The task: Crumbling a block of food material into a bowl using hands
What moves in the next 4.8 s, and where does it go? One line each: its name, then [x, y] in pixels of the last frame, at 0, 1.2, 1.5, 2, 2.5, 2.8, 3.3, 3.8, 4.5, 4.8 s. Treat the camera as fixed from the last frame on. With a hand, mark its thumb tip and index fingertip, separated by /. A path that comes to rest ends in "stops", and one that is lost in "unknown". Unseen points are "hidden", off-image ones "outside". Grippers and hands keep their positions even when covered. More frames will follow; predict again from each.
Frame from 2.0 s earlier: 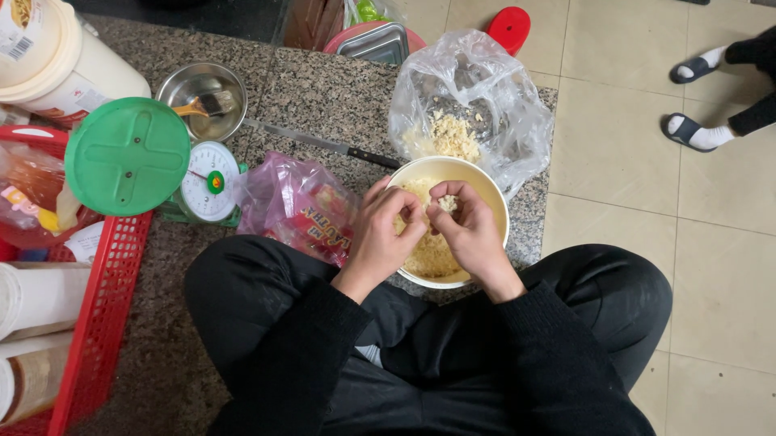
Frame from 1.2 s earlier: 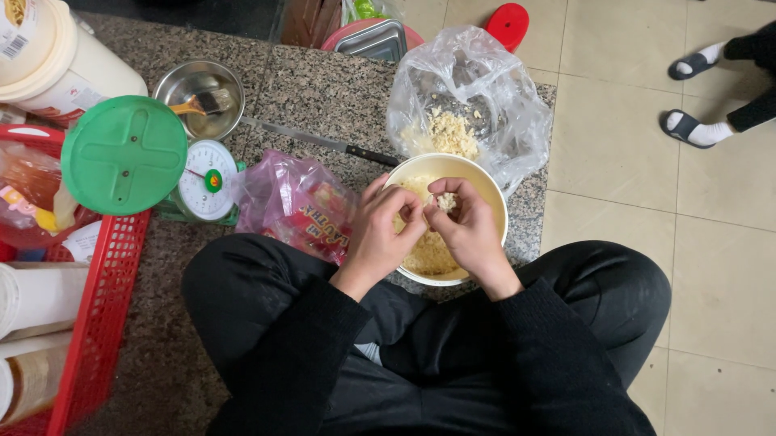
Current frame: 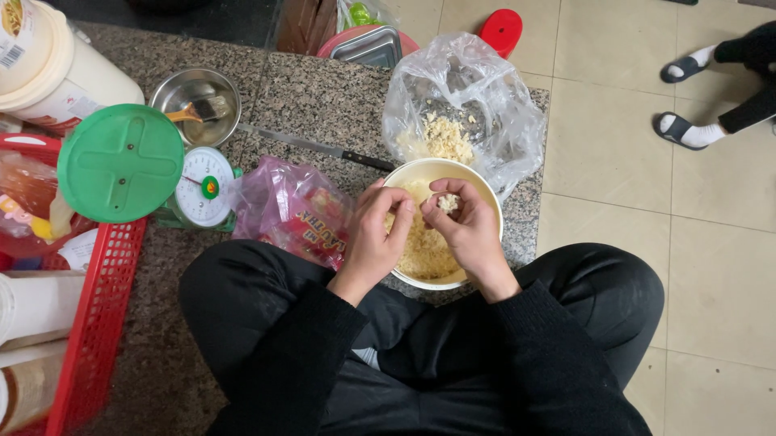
right hand: [426, 209]/[436, 187] [430, 205]/[436, 189] [437, 201]/[437, 186] [434, 205]/[436, 190] [444, 193]/[447, 181] [426, 202]/[433, 186] [424, 208]/[429, 195] [428, 206]/[435, 191] [433, 203]/[436, 193] [426, 208]/[432, 191]

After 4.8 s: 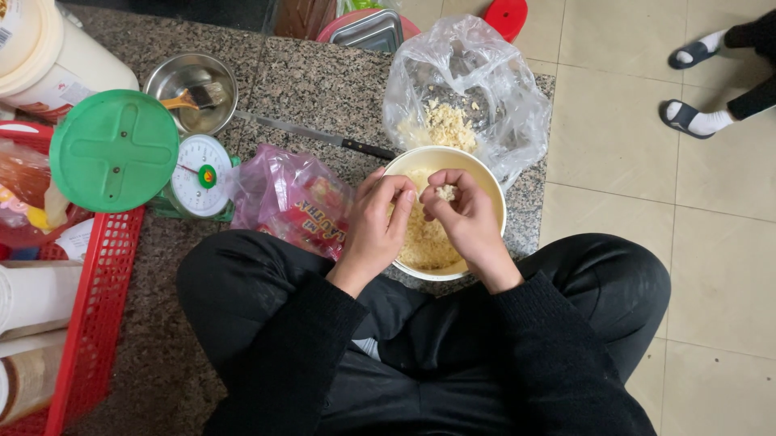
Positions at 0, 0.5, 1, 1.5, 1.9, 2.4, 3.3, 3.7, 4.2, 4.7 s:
pale crumbly food chunk: [445, 193] [448, 193] [465, 185] [448, 196] [452, 190] [433, 196] [430, 195] [431, 194] [435, 195] [440, 199]
right hand: [428, 198]/[434, 182] [425, 200]/[435, 182] [447, 183]/[454, 170] [454, 181]/[443, 168] [468, 181]/[448, 158] [434, 199]/[426, 173] [431, 202]/[416, 179] [441, 192]/[427, 177] [432, 199]/[422, 177] [431, 201]/[423, 179]

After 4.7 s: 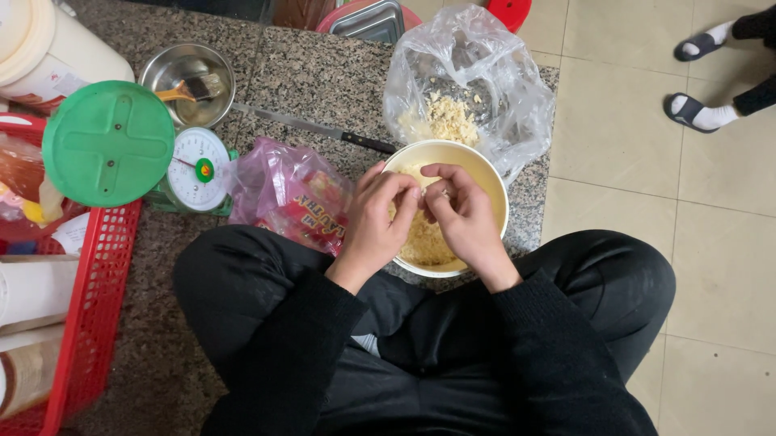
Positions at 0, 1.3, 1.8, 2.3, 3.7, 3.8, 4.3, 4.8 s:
pale crumbly food chunk: [441, 194] [470, 206] hidden hidden [453, 199] [454, 199] stops
right hand: [432, 195]/[424, 173] [472, 183]/[460, 177] [383, 408]/[403, 434] [559, 244]/[546, 280] [425, 194]/[426, 196] [429, 196]/[427, 196] [433, 186]/[431, 188] [433, 189]/[429, 189]

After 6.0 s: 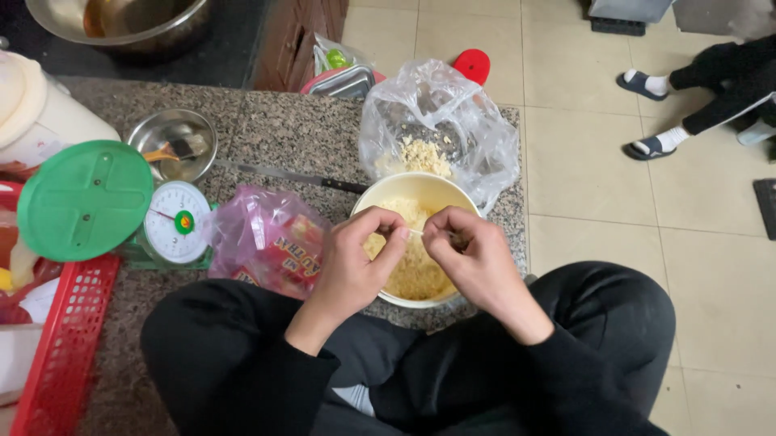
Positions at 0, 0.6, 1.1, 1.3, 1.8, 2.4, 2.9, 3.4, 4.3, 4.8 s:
pale crumbly food chunk: [453, 239] [463, 219] [446, 227] [442, 230] [442, 233] [449, 226] [434, 241] [412, 229] stops
left hand: [407, 230]/[406, 235] [403, 222]/[404, 215] [400, 223]/[399, 219] [402, 222]/[403, 222] [401, 227]/[402, 231] [389, 213]/[389, 226] [409, 231]/[412, 219] [403, 225]/[404, 232] [394, 216]/[395, 222] [387, 210]/[389, 219]
right hand: [431, 239]/[422, 243] [433, 215]/[429, 217] [418, 225]/[416, 225] [413, 228]/[412, 229] [416, 229]/[417, 233] [426, 218]/[419, 228] [453, 189]/[413, 208] [420, 230]/[406, 218] [428, 225]/[412, 218] [422, 224]/[414, 222]

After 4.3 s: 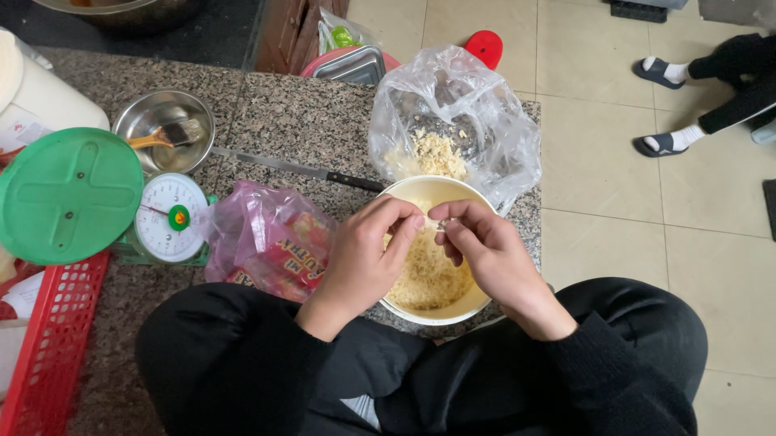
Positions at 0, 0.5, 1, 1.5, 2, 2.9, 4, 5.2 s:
pale crumbly food chunk: [440, 226] [439, 226] [433, 222] [443, 219] [432, 225] [458, 224] [462, 238] [426, 224]
right hand: [452, 226]/[435, 218] [447, 225]/[437, 222] [447, 219]/[438, 228] [451, 217]/[443, 230] [431, 233]/[430, 240] [447, 223]/[443, 233] [479, 197]/[439, 207] [438, 230]/[427, 232]

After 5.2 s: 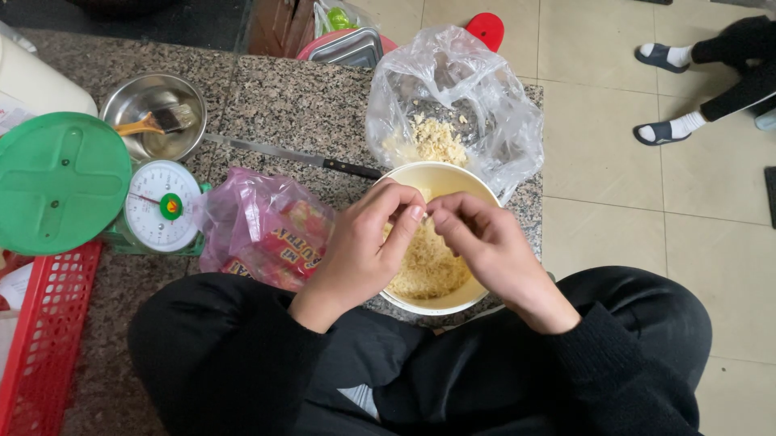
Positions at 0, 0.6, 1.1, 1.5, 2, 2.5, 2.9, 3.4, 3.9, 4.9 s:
pale crumbly food chunk: [427, 214] [432, 211] [448, 201] [436, 207] [446, 201] [432, 214] [431, 219] [445, 206] [470, 220] [430, 222]
left hand: [420, 208]/[423, 212] [424, 217]/[425, 219] [401, 206]/[402, 210] [424, 217]/[421, 219] [411, 208]/[411, 212] [424, 215]/[422, 216] [424, 215]/[421, 220] [397, 195]/[401, 209] [412, 203]/[415, 203] [432, 224]/[437, 216]
right hand: [438, 220]/[427, 222] [433, 221]/[436, 224] [453, 208]/[448, 216] [441, 213]/[441, 219] [452, 208]/[447, 213] [431, 218]/[435, 222] [438, 221]/[438, 225] [459, 204]/[443, 213] [482, 182]/[448, 190] [446, 219]/[432, 196]

